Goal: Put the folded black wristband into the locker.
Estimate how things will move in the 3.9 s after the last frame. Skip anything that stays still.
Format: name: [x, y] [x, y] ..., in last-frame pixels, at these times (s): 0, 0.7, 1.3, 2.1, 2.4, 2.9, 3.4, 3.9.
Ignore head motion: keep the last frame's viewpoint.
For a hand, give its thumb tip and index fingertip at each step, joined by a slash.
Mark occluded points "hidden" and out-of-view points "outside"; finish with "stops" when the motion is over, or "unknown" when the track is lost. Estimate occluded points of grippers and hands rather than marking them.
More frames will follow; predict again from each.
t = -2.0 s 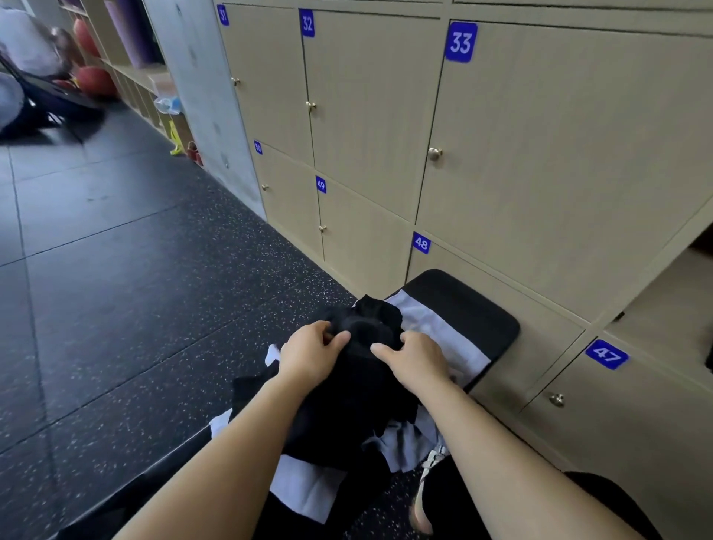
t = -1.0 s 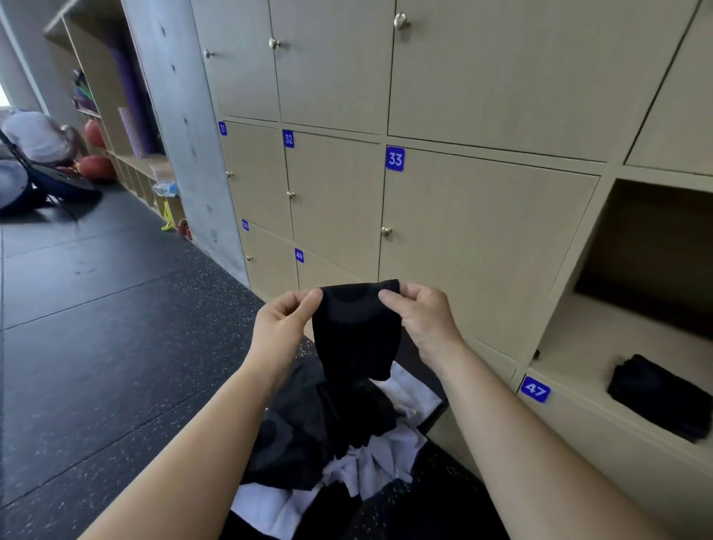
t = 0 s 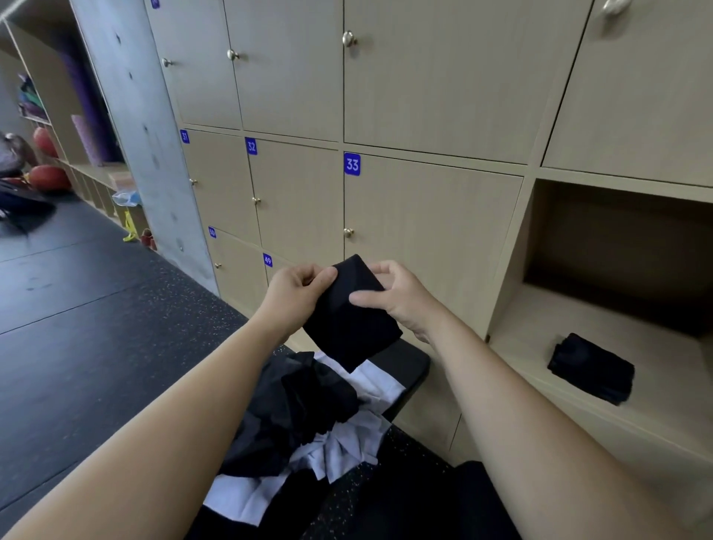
folded black wristband: [351, 315] [434, 331] [552, 379] [595, 364] [589, 370] [585, 372] [588, 368] [596, 363]
left hand: [332, 269]/[332, 288] [407, 296]/[400, 319] [527, 365]/[539, 363] [577, 335]/[591, 332] [570, 343]/[578, 339] [575, 353]/[582, 335] [580, 353]/[581, 335] [505, 342]/[497, 320]
right hand: [350, 298]/[360, 277] [454, 324]/[453, 321] [592, 386]/[633, 409] [633, 361]/[633, 372] [627, 367]/[626, 379] [615, 365]/[621, 351] [616, 362]/[630, 345] [545, 336]/[558, 316]

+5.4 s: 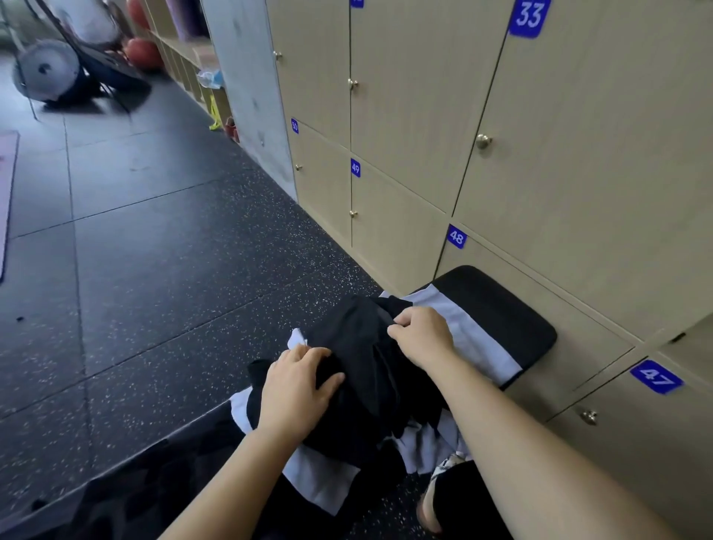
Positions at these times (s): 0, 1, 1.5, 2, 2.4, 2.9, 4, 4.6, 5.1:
folded black wristband: [359, 343] [477, 297] [533, 294] [618, 295] [671, 291] outside outside outside outside
left hand: [342, 375]/[328, 355] [429, 238]/[431, 266] [534, 190]/[506, 227] [601, 308]/[574, 285] [664, 264]/[628, 275] outside outside outside outside
right hand: [397, 332]/[403, 343] [557, 243]/[540, 257] [669, 233]/outside outside/[709, 301] outside outside outside outside outside

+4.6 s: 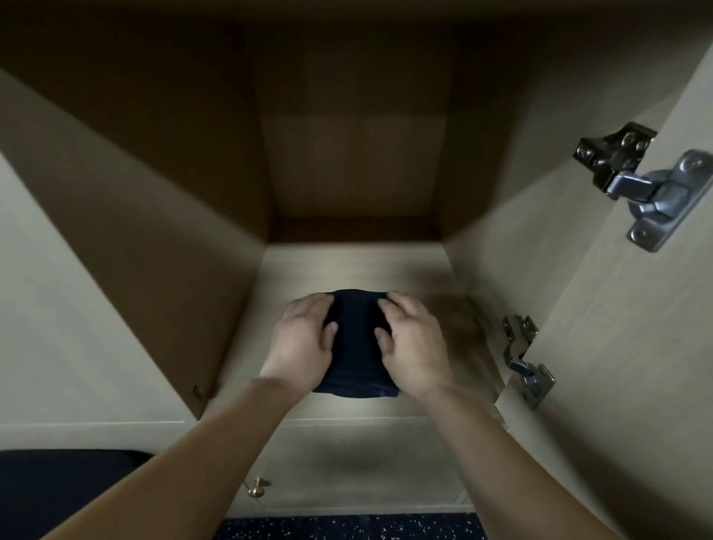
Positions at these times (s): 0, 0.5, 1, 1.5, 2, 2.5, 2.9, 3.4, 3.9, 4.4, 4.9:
left hand: [329, 318]/[328, 291] [339, 345]/[338, 310] [287, 372]/[277, 310] unknown
right hand: [377, 323]/[382, 292] [368, 342]/[383, 313] [333, 332]/[353, 304] outside unknown

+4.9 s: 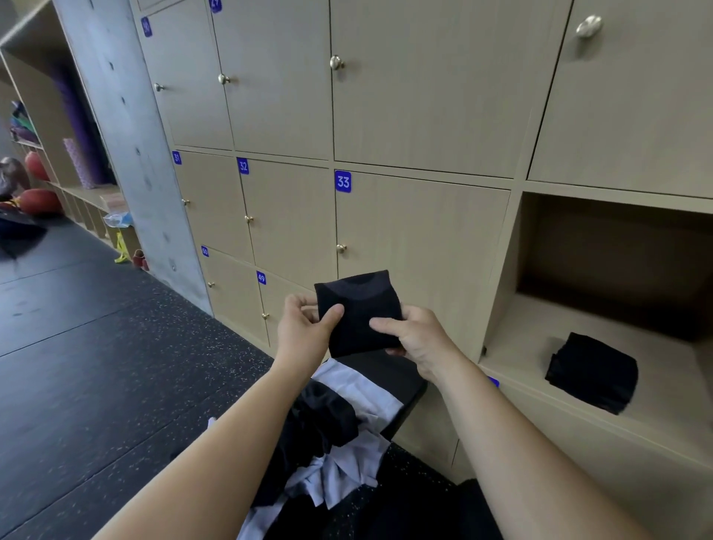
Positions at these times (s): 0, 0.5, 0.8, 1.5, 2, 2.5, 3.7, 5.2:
folded black wristband: [360, 313] [422, 339] [489, 355] [593, 369] [583, 378] [576, 384] [591, 373] [591, 373]
left hand: [339, 304]/[321, 303] [417, 317]/[406, 340] [476, 331]/[471, 361] [583, 343]/[588, 346] [577, 342]/[584, 344] [581, 342]/[585, 326] [509, 348]/[500, 322] [297, 404]/[297, 399]
right hand: [371, 321]/[373, 314] [451, 332]/[453, 330] [524, 363]/[525, 360] [642, 361]/[647, 372] [629, 363]/[632, 370] [623, 360]/[631, 348] [560, 338]/[570, 325] [327, 397]/[339, 404]

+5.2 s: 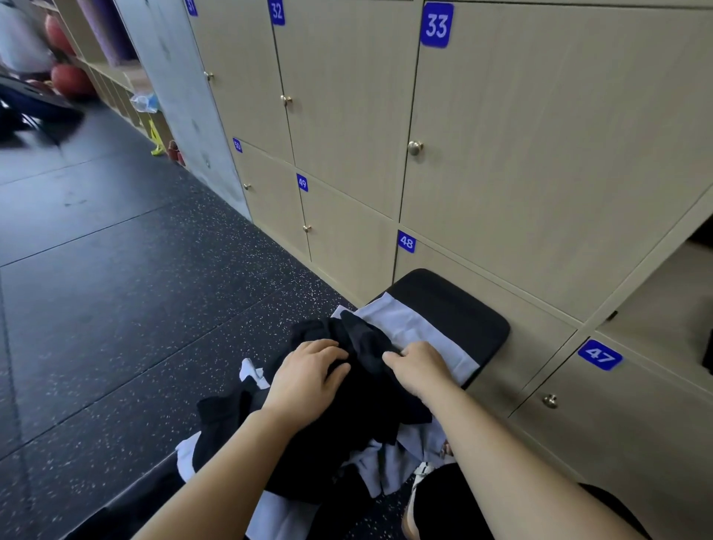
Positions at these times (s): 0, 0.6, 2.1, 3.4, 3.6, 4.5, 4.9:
folded black wristband: [370, 351] [387, 337] [484, 355] [563, 319] [583, 328] outside outside
left hand: [349, 362]/[347, 353] [348, 303]/[375, 341] [524, 319]/[502, 298] [566, 277]/[536, 298] [577, 294]/[553, 309] outside outside
right hand: [385, 353]/[403, 366] [385, 317]/[392, 320] [513, 315]/[511, 314] [619, 350]/[600, 340] [637, 362]/[639, 344] outside outside

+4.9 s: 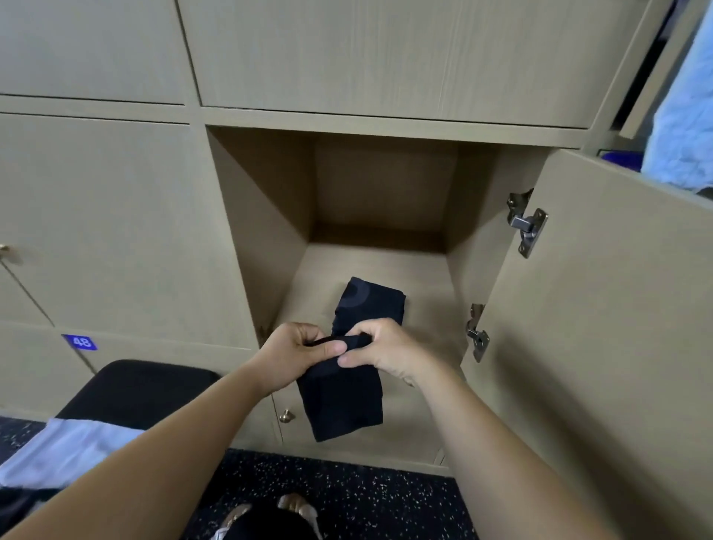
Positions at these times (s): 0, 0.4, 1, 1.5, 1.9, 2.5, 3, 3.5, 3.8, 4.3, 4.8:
folded black wristband: [341, 390] [360, 327] [376, 301] [372, 313] [368, 321] [371, 309] [371, 309] [371, 309] [371, 309] [371, 309] hidden
left hand: [347, 345]/[325, 360] [347, 281]/[339, 306] [354, 283]/[352, 291] [353, 281]/[349, 264] [364, 304]/[360, 284] [332, 305]/[326, 281] [180, 402]/[167, 371] outside outside outside outside
right hand: [336, 363]/[339, 349] [373, 333]/[372, 327] [398, 284]/[399, 288] [399, 282]/[407, 275] [372, 305]/[381, 288] [374, 294]/[376, 281] [242, 377]/[257, 361] [3, 525]/[30, 492] outside [1, 519]/[14, 536] outside

